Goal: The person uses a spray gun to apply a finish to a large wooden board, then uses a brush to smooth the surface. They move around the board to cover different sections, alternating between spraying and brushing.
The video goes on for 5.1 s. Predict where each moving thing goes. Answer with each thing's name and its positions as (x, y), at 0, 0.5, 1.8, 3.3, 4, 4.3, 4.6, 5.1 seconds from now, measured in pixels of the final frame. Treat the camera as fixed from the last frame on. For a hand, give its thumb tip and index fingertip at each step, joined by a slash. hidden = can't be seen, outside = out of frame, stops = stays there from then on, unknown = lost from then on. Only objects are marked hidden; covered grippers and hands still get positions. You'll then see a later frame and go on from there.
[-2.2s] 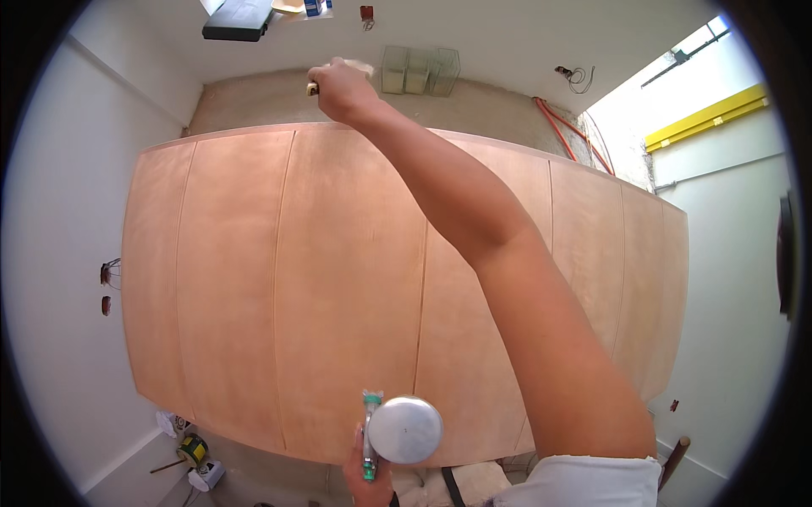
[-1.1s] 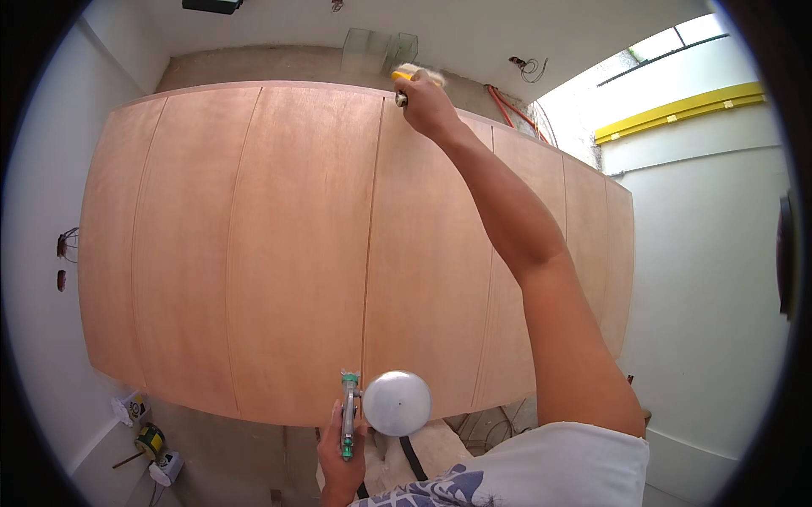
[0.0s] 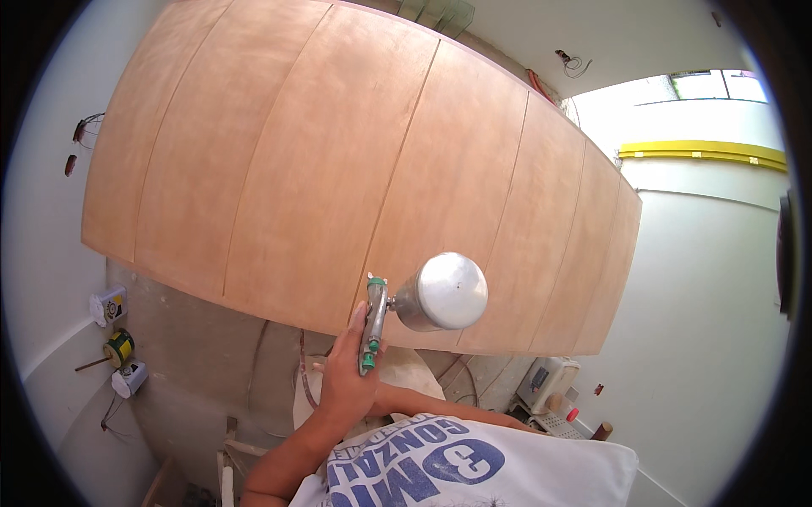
silver spray gun with metal cup: (414, 305) (453, 215) (460, 100) (428, 417) (448, 409) (454, 409) (466, 410) (468, 408)
yellow-handled paintbrush: (406, 348) (343, 413) (350, 406) (397, 331) (437, 276) (435, 231) (436, 340) (489, 276)
left hand: (381, 343)/(360, 304) (421, 252)/(403, 216) (431, 145)/(407, 108) (423, 435)/(400, 420) (445, 426)/(421, 414) (449, 425)/(427, 413) (455, 426)/(437, 413) (459, 425)/(442, 410)
right hand: (339, 409)/(325, 398) (320, 404)/(306, 391) (320, 393)/(314, 388) (402, 351)/(390, 345) (440, 296)/(428, 283) (439, 247)/(433, 236) (446, 344)/(436, 339) (495, 287)/(486, 282)

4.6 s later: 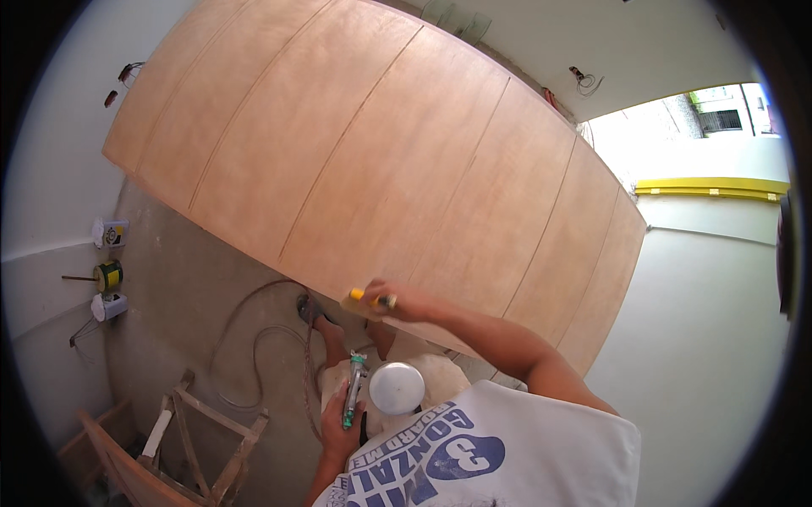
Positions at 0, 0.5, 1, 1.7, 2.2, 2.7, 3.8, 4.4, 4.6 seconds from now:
silver spray gun with metal cup: (379, 389) (384, 389) (399, 402) (376, 395) (367, 398) (396, 392) (407, 366) (408, 347) (406, 333)
yellow-handled paintbrush: (363, 298) (434, 241) (407, 289) (333, 295) (368, 267) (470, 199) (525, 113) (539, 70) (532, 78)
left hand: (363, 404)/(345, 380) (369, 405)/(352, 380) (379, 415)/(365, 390) (360, 411)/(343, 389) (349, 413)/(330, 391) (373, 408)/(361, 382) (385, 375)/(375, 343) (379, 347)/(375, 312) (375, 337)/(370, 303)
right hand: (374, 306)/(364, 297) (439, 256)/(429, 245) (418, 303)/(408, 297) (341, 295)/(334, 289) (376, 279)/(372, 273) (462, 213)/(463, 203) (515, 112)/(523, 106) (539, 66)/(542, 61) (528, 72)/(527, 72)

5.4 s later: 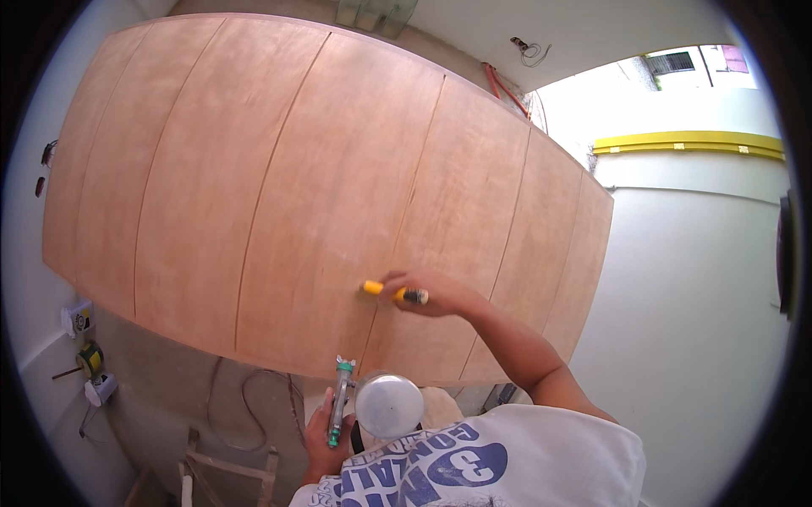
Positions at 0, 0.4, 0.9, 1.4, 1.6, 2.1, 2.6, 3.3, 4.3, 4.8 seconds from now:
silver spray gun with metal cup: (370, 404) (375, 403) (381, 404) (369, 402) (355, 398) (320, 377) (298, 338) (302, 333) (319, 342) (332, 347)
yellow-handled paintbrush: (383, 290) (365, 297) (346, 238) (336, 149) (286, 267) (258, 263) (300, 89) (311, 100) (397, 11) (375, 103)
left hand: (354, 417)/(329, 389) (357, 418)/(332, 391) (360, 423)/(336, 396) (350, 420)/(323, 392) (338, 417)/(310, 390) (309, 398)/(281, 370) (282, 363)/(266, 333) (286, 357)/(265, 322) (297, 363)/(280, 326) (311, 363)/(290, 331)
right hand: (401, 303)/(387, 300) (381, 306)/(368, 301) (359, 253)/(346, 244) (343, 168)/(331, 159) (305, 284)/(288, 278) (276, 252)/(262, 252) (307, 84)/(292, 79) (316, 111)/(307, 102) (388, 28)/(382, 19) (386, 118)/(375, 110)

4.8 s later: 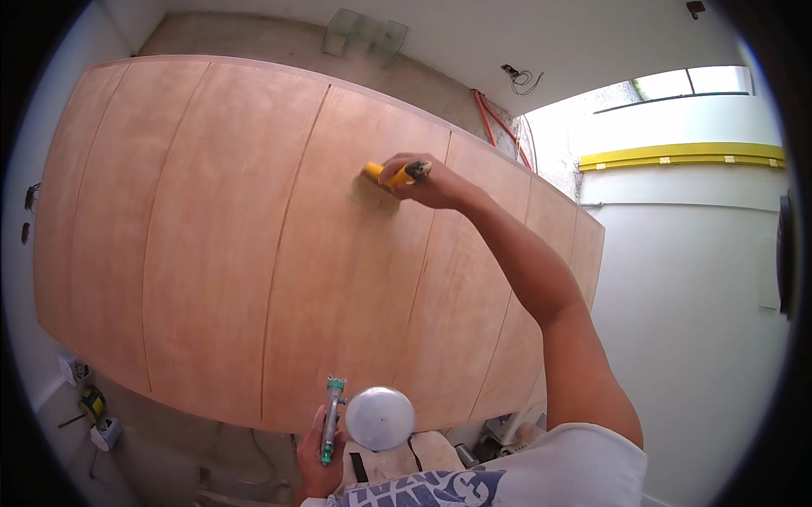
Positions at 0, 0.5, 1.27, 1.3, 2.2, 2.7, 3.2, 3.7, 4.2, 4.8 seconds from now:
silver spray gun with metal cup: (363, 420) (381, 419) (380, 418) (378, 417) (417, 414) (430, 412) (420, 411) (404, 399) (380, 383) (338, 391)
yellow-handled paintbrush: (386, 177) (414, 99) (406, 42) (402, 57) (395, 117) (422, 135) (418, 118) (458, 102) (372, 56) (435, 251)
left hand: (346, 435)/(322, 409) (362, 434)/(341, 408) (371, 438)/(349, 419) (372, 437)/(350, 417) (411, 430)/(387, 411) (416, 427)/(393, 408) (402, 428)/(378, 406) (383, 419)/(362, 391) (358, 410)/(332, 379) (342, 415)/(329, 404)
right hand: (398, 194)/(386, 187) (421, 117)/(413, 106) (401, 62)/(404, 50) (399, 65)/(400, 54) (433, 158)/(422, 149) (449, 158)/(440, 148) (445, 122)/(436, 114) (456, 115)/(452, 106) (369, 57)/(370, 48) (459, 248)/(466, 242)

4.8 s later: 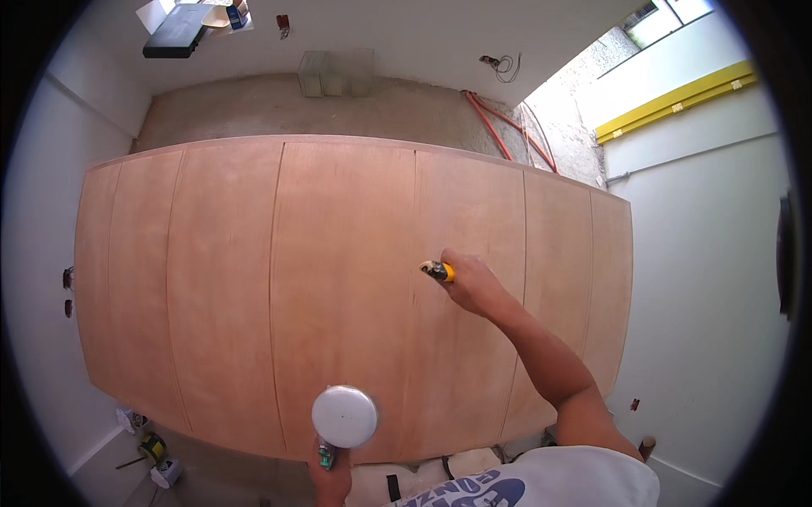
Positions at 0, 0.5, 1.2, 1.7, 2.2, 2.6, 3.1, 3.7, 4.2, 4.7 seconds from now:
silver spray gun with metal cup: (340, 422) (337, 432) (340, 450) (323, 435) (356, 424) (426, 439) (453, 428) (457, 357) (472, 213) (452, 176)
yellow-handled paintbrush: (443, 271) (429, 308) (474, 301) (474, 301) (474, 301) (493, 299) (457, 82) (512, 350) (401, 500) (382, 486)
left hand: (343, 443)/(333, 433) (358, 443)/(358, 448) (344, 465)/(337, 457) (321, 456)/(320, 450) (342, 443)/(318, 418) (398, 455)/(378, 427) (429, 447)/(407, 422) (439, 403)/(405, 371) (441, 263)/(414, 233) (437, 213)/(416, 188)
right hand: (442, 272)/(449, 264) (422, 304)/(415, 272) (314, 152)/(353, 128) (335, 161)/(350, 133) (431, 289)/(441, 266) (469, 310)/(467, 299) (446, 103)/(445, 94) (501, 323)/(494, 332) outside (380, 505)/(367, 506)

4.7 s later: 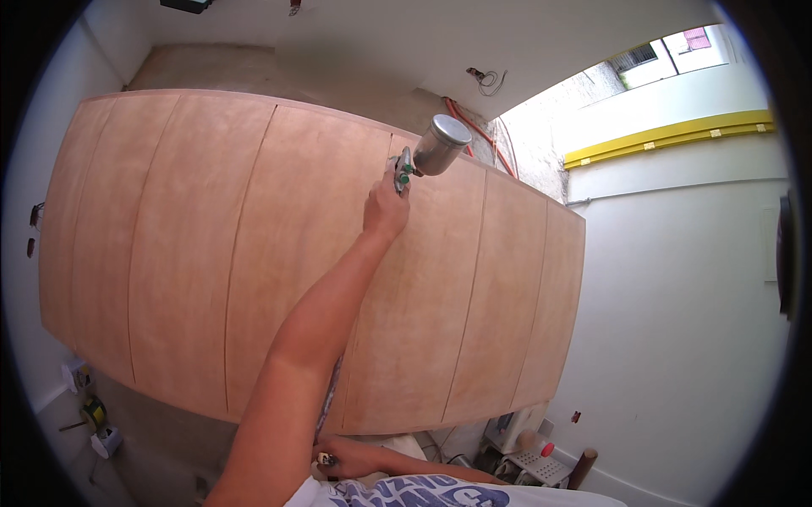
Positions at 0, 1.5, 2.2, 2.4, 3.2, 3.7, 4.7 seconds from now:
silver spray gun with metal cup: (425, 156) (386, 479) (399, 481) (392, 470) (408, 469) (400, 487) (429, 492)
yellow-handled paintbrush: (325, 459) (395, 375) (369, 274) (403, 147) (352, 418) (350, 425) (426, 315)
left hand: (407, 186)/(392, 162) (378, 498)/(356, 486) (389, 493)/(367, 481) (379, 483)/(360, 470) (391, 482)/(372, 465) (385, 501)/(368, 487) (415, 504)/(400, 494)
right hand: (326, 470)/(311, 471) (393, 411)/(394, 407) (372, 306)/(369, 301) (400, 156)/(399, 152) (371, 421)/(366, 419) (378, 441)/(373, 440) (438, 388)/(433, 386)

